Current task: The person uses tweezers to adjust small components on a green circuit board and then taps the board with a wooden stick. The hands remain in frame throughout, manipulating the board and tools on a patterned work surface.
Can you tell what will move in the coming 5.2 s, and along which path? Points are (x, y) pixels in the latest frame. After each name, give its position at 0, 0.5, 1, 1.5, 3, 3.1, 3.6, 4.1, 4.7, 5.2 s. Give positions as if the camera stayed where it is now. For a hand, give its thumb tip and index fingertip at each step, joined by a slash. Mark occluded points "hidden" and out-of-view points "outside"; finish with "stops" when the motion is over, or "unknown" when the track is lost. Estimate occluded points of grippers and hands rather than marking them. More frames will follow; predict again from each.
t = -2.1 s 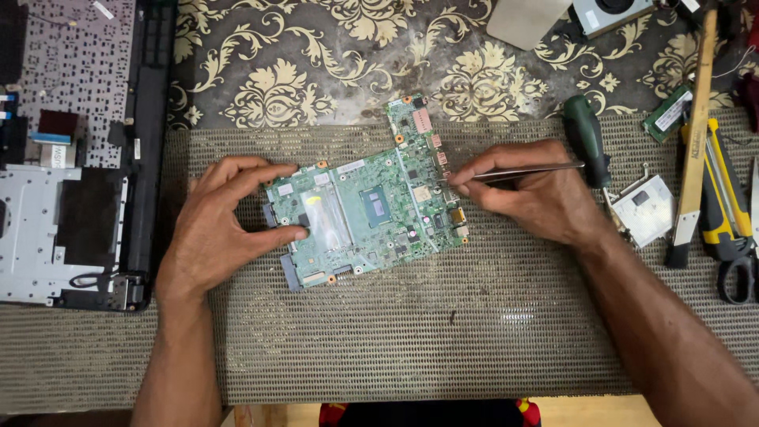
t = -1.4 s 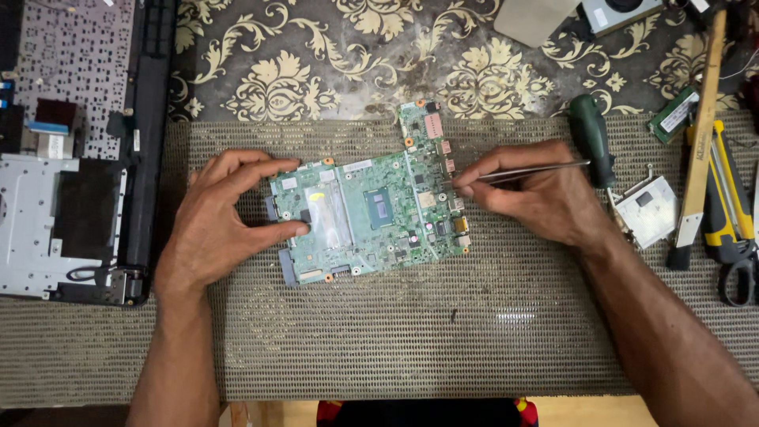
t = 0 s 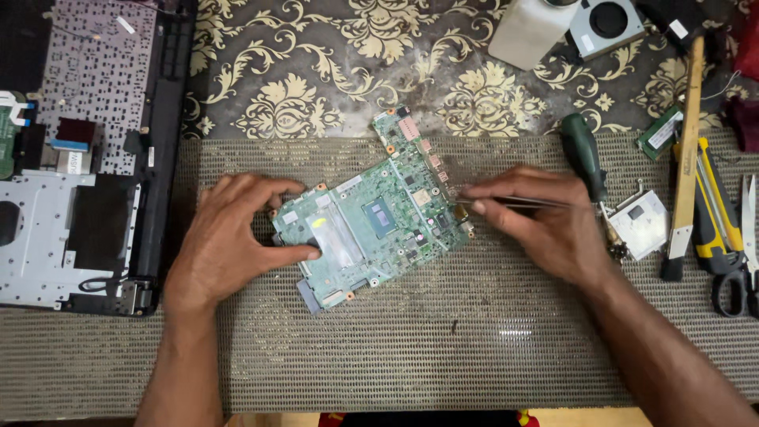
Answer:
right hand: (478, 210)/(470, 194) (455, 205)/(449, 191) (458, 208)/(450, 195) (454, 206)/(449, 196) (454, 209)/(446, 199) (457, 218)/(448, 205) (454, 213)/(446, 200) (453, 215)/(444, 207) (461, 209)/(452, 198) (455, 219)/(446, 210)

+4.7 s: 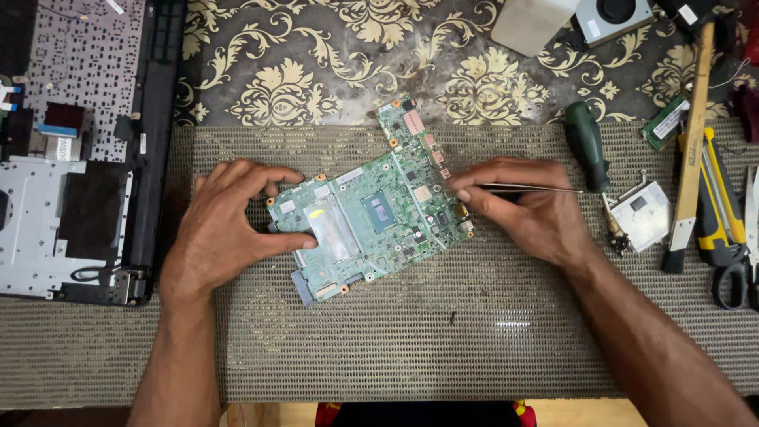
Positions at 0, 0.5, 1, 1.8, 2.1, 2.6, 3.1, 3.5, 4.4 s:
green circuit board: (368, 216) (369, 216) (368, 217) (367, 218) (370, 217) (368, 211) (365, 200) stops
metal tweezers: (516, 187) (506, 198) (505, 201) (528, 180) (525, 187) (523, 194) (537, 185) (518, 188) (520, 186)
left hand: (311, 249)/(298, 183) (312, 249)/(298, 184) (312, 249)/(299, 184) (310, 246)/(299, 183) (302, 233)/(269, 156) (329, 287)/(251, 189) (308, 266)/(271, 171) stops
right hand: (462, 198)/(453, 188) (456, 208)/(447, 199) (453, 210)/(443, 201) (478, 186)/(473, 173) (481, 194)/(473, 182) (474, 206)/(463, 191) (478, 197)/(470, 184) (463, 199)/(456, 186) (469, 201)/(460, 192)

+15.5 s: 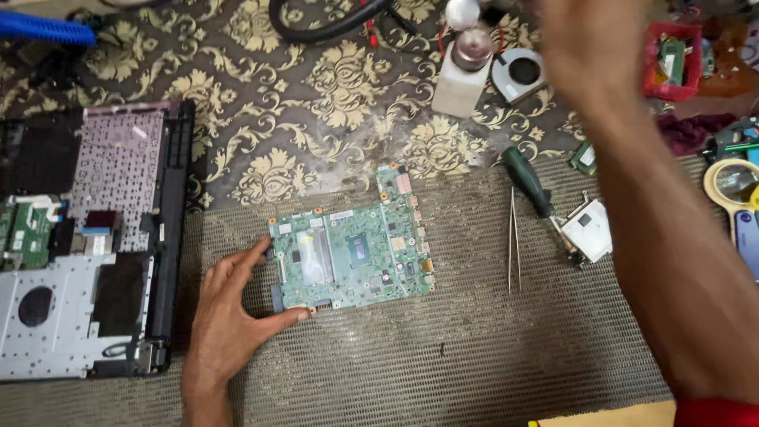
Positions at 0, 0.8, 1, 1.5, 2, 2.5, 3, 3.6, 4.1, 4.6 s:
long wooden-handled brush: hidden (492, 151) (527, 218) (514, 190) (516, 204) (510, 214) (513, 200) (533, 232) (504, 323) (574, 287)

